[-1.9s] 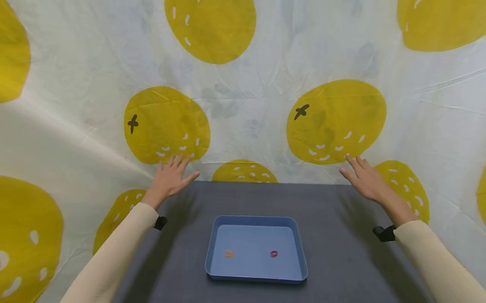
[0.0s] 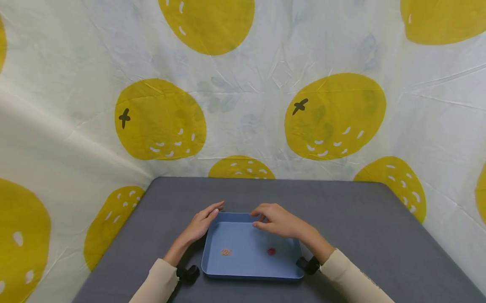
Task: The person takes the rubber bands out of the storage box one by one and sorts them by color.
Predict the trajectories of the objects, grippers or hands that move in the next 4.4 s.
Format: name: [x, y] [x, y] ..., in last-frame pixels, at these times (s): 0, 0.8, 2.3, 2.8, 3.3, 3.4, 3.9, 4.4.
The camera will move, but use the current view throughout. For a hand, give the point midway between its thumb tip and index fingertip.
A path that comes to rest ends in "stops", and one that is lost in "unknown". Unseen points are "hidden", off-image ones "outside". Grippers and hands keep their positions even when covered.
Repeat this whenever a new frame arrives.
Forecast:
orange rubber band: hidden hidden [226, 251] [225, 248] [225, 246] [225, 245] [229, 243] [235, 236]
right hand: [255, 224] [233, 235] [227, 249] [228, 248] [229, 244] [229, 243] [233, 242] [240, 236]

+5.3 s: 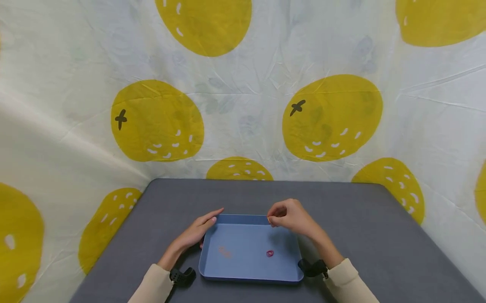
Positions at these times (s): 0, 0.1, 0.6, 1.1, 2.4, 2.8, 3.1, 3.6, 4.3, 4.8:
orange rubber band: [269, 221] [272, 219] [291, 212] [310, 213] [314, 225] stops
right hand: [273, 221] [276, 220] [297, 213] [315, 212] [319, 225] [319, 226] [319, 226] [320, 224] [318, 215] [304, 209]

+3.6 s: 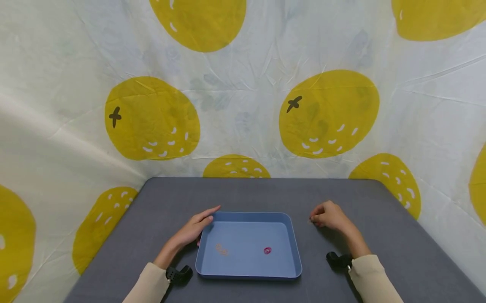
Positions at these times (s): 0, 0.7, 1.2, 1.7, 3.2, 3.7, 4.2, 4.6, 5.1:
right hand: [317, 221] [315, 212] [301, 206] [287, 206] [248, 226] [236, 228] [224, 234] [222, 234] [221, 240]

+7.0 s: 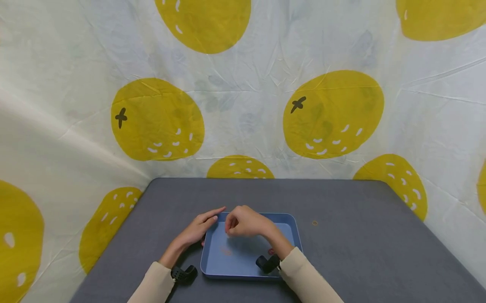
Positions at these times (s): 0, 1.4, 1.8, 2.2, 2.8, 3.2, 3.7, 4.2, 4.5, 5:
orange rubber band: [228, 237] [282, 212] [294, 207] [309, 205] [321, 213] [322, 220] stops
right hand: [232, 235] [288, 212] [301, 207] [315, 204] [327, 213] [329, 220] stops

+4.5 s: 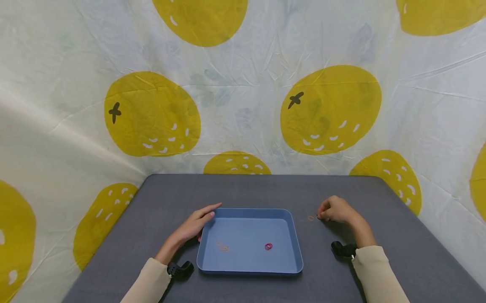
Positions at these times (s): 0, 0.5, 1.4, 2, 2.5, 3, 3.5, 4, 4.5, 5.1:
right hand: [325, 219] [327, 217] [321, 203] [310, 198] [296, 199] [291, 201] [275, 210] [262, 212] [250, 212] [228, 223]

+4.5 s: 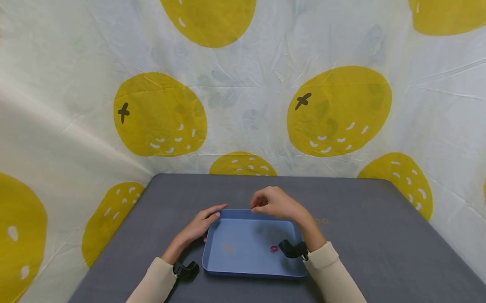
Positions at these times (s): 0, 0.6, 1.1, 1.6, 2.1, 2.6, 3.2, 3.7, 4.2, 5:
orange rubber band: hidden hidden hidden hidden hidden hidden hidden [226, 244] [226, 244] [229, 233]
right hand: [256, 213] [233, 223] [228, 230] [229, 234] [228, 236] [230, 238] [231, 238] [228, 243] [229, 243] [234, 232]

